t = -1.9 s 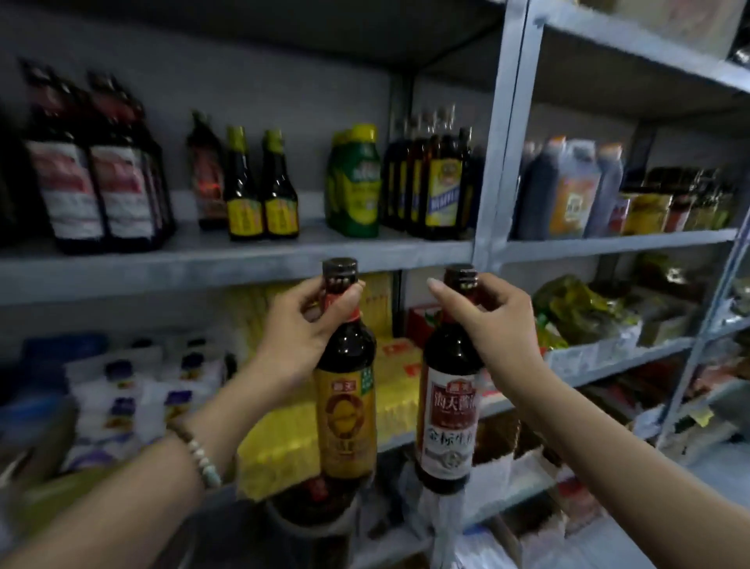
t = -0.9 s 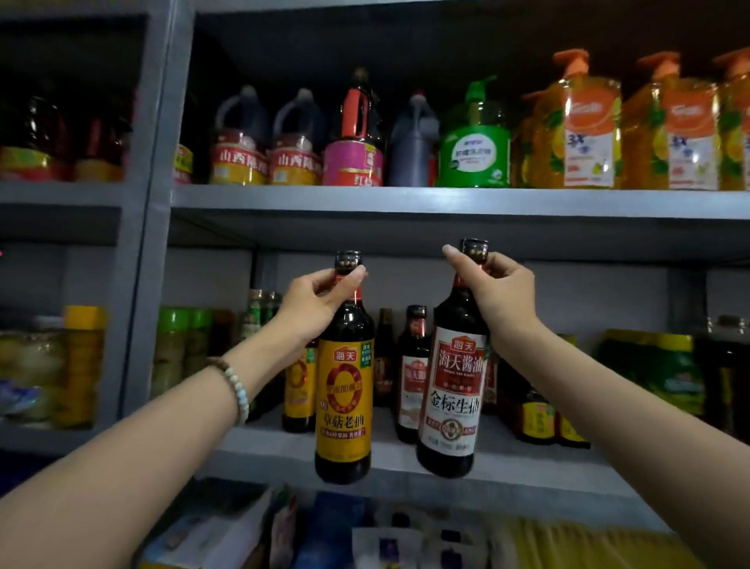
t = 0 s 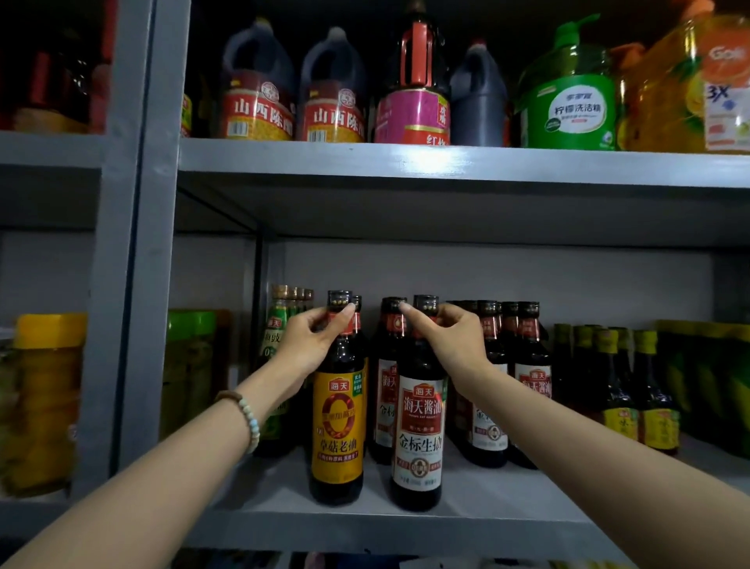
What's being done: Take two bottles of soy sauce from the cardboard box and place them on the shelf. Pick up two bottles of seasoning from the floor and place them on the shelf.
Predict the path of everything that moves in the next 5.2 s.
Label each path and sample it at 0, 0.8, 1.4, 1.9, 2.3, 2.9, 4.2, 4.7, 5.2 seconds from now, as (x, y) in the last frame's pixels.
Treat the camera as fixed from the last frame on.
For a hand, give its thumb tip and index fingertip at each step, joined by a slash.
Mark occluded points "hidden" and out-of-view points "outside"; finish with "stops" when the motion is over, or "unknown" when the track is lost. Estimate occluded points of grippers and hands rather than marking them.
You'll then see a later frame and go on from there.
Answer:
dark soy sauce bottle with yellow label: (337, 401) (344, 403) (345, 396) (346, 392) (347, 388) (347, 386) (348, 468) stops
light soy sauce bottle with red and white label: (420, 406) (413, 407) (404, 400) (400, 396) (399, 390) (400, 387) (417, 497) stops
left hand: (358, 306)/(352, 312) (370, 410)/(332, 358) (366, 455)/(335, 383) (362, 450)/(336, 390) (362, 450)/(339, 393) (362, 449)/(340, 399) outside outside unknown
right hand: (399, 305)/(416, 325) (402, 389)/(421, 348) (391, 456)/(411, 392) (388, 448)/(409, 391) (391, 447)/(412, 397) (392, 446)/(410, 406) outside outside outside

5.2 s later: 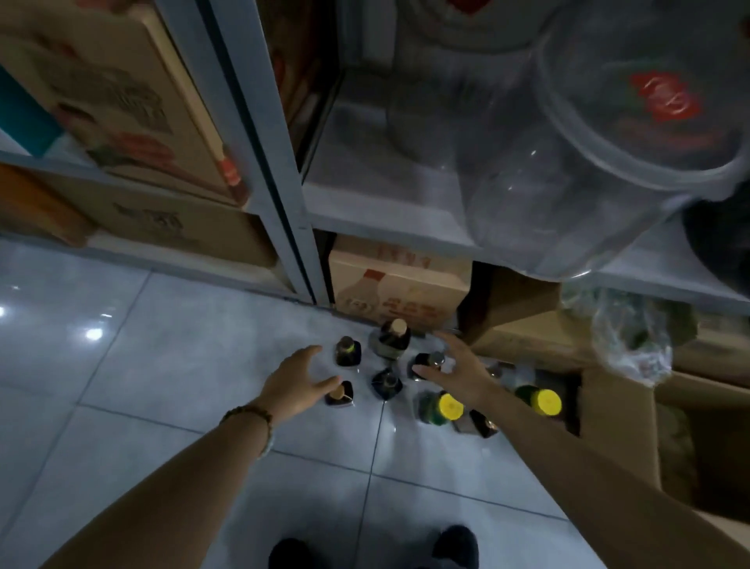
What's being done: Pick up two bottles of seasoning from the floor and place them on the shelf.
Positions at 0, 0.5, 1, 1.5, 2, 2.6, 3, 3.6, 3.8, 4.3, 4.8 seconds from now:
seasoning bottle with red label and gold cap: (339, 393) (340, 391) (336, 379) (335, 376) (333, 375) (332, 376) (288, 365) hidden hidden hidden hidden
left hand: (343, 376)/(321, 343) (352, 405)/(350, 377) (349, 374)/(346, 358) (344, 376)/(341, 356) (341, 376)/(334, 355) (339, 375)/(333, 356) (294, 371)/(290, 352) unknown
right hand: (409, 366)/(431, 332) (382, 346)/(397, 317) (383, 340)/(390, 321) (373, 334)/(384, 303) (346, 352)/(348, 324) (339, 351)/(340, 342) (336, 342)/(340, 332) unknown

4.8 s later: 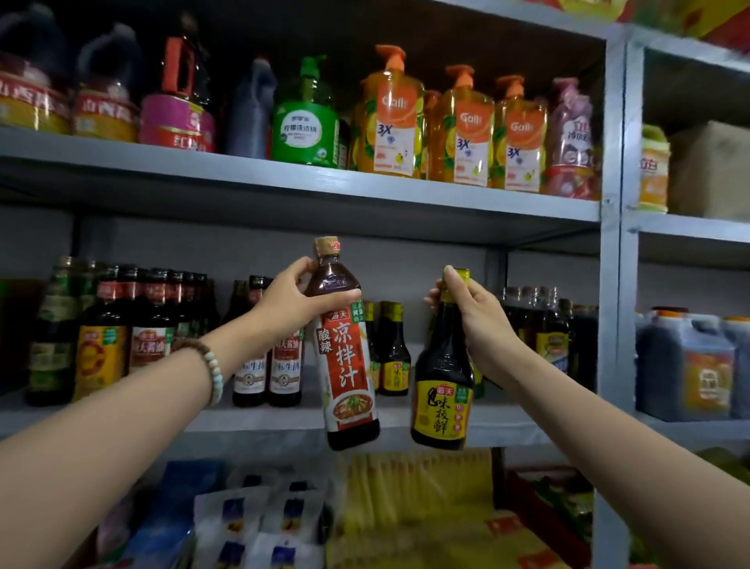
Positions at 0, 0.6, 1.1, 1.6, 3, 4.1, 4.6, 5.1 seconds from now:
small Wei Ji Xian soy sauce bottle with yellow label: (445, 364) (400, 350) (383, 368) (379, 371) (370, 359) stops
left hand: (359, 291)/(339, 270) (359, 303)/(345, 289) (358, 318)/(347, 304) (353, 348)/(333, 326) (353, 373)/(336, 353) (355, 349)/(329, 333) stops
right hand: (446, 270)/(434, 284) (398, 285)/(390, 296) (380, 307)/(371, 316) (374, 387)/(380, 347) (369, 372)/(382, 339) stops

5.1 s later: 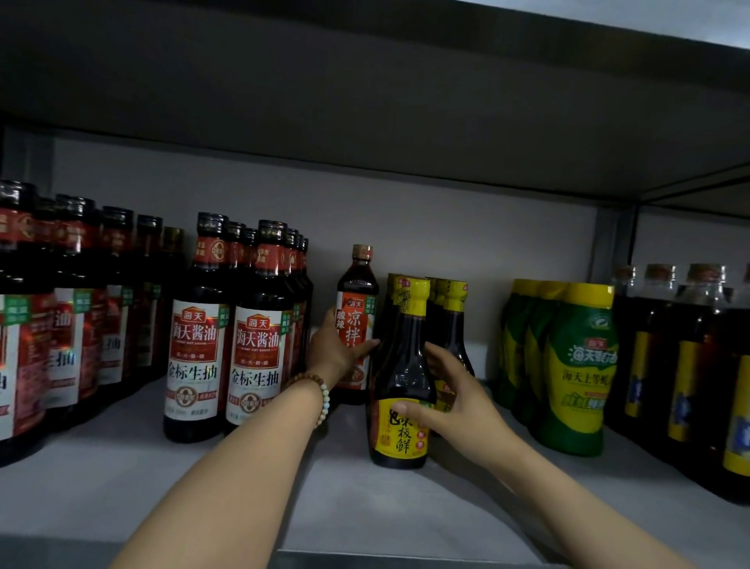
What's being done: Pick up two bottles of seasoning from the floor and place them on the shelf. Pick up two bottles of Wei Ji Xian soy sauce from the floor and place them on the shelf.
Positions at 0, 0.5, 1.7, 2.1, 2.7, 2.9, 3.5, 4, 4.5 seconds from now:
left hand: (378, 342)/(347, 314) (378, 340)/(346, 312) (380, 337)/(346, 312) (379, 337)/(346, 311) (362, 345)/(339, 332) (335, 377)/(307, 351) outside unknown
right hand: (398, 406)/(418, 342) (397, 403)/(418, 339) (397, 405)/(417, 343) (396, 406)/(418, 344) (401, 403)/(423, 340) (413, 399)/(455, 326) outside unknown

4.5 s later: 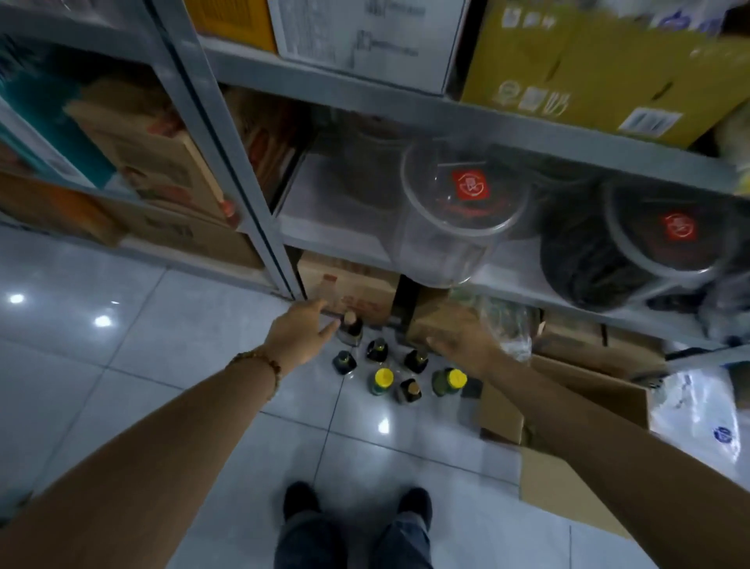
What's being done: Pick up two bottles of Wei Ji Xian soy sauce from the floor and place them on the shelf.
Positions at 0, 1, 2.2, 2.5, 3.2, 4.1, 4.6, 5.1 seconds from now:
small Wei Ji Xian soy sauce bottle with yellow label: (376, 351) (378, 351) (422, 287) hidden hidden hidden hidden hidden
small Wei Ji Xian soy sauce bottle with yellow label: (416, 360) (415, 360) (505, 314) outside hidden hidden hidden hidden
left hand: (337, 318)/(325, 295) (386, 346)/(382, 336) (454, 259)/(432, 238) unknown
right hand: (431, 338)/(432, 314) (415, 356)/(419, 346) (524, 289)/(537, 274) unknown

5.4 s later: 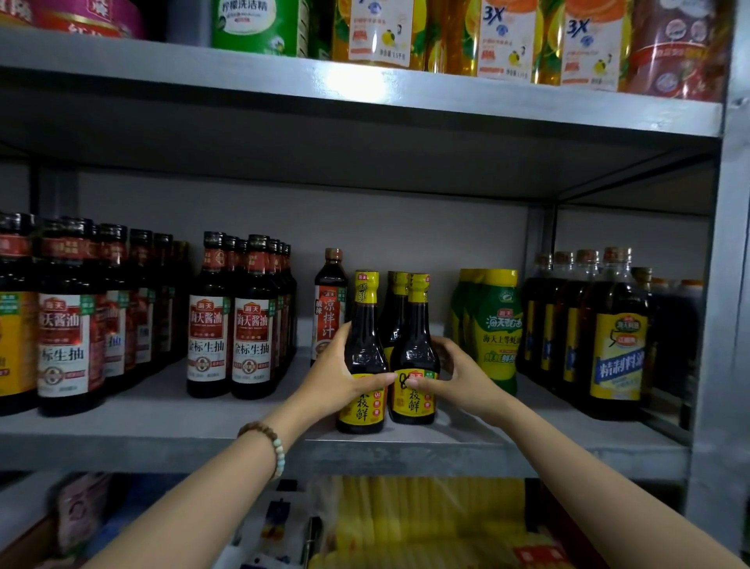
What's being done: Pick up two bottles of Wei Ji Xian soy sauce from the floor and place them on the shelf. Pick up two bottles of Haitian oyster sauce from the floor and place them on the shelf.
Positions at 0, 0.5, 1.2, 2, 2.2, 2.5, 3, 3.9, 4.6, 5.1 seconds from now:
left hand: (397, 376)/(362, 317) (398, 376)/(369, 321) (395, 374)/(364, 319) (382, 381)/(338, 330) (338, 425)/(308, 381) (245, 525)/(245, 456) outside outside outside outside
right hand: (406, 382)/(419, 338) (403, 371)/(418, 332) (399, 370)/(414, 330) (421, 379)/(429, 339) (403, 425)/(410, 372) (314, 537)/(329, 451) outside outside outside outside

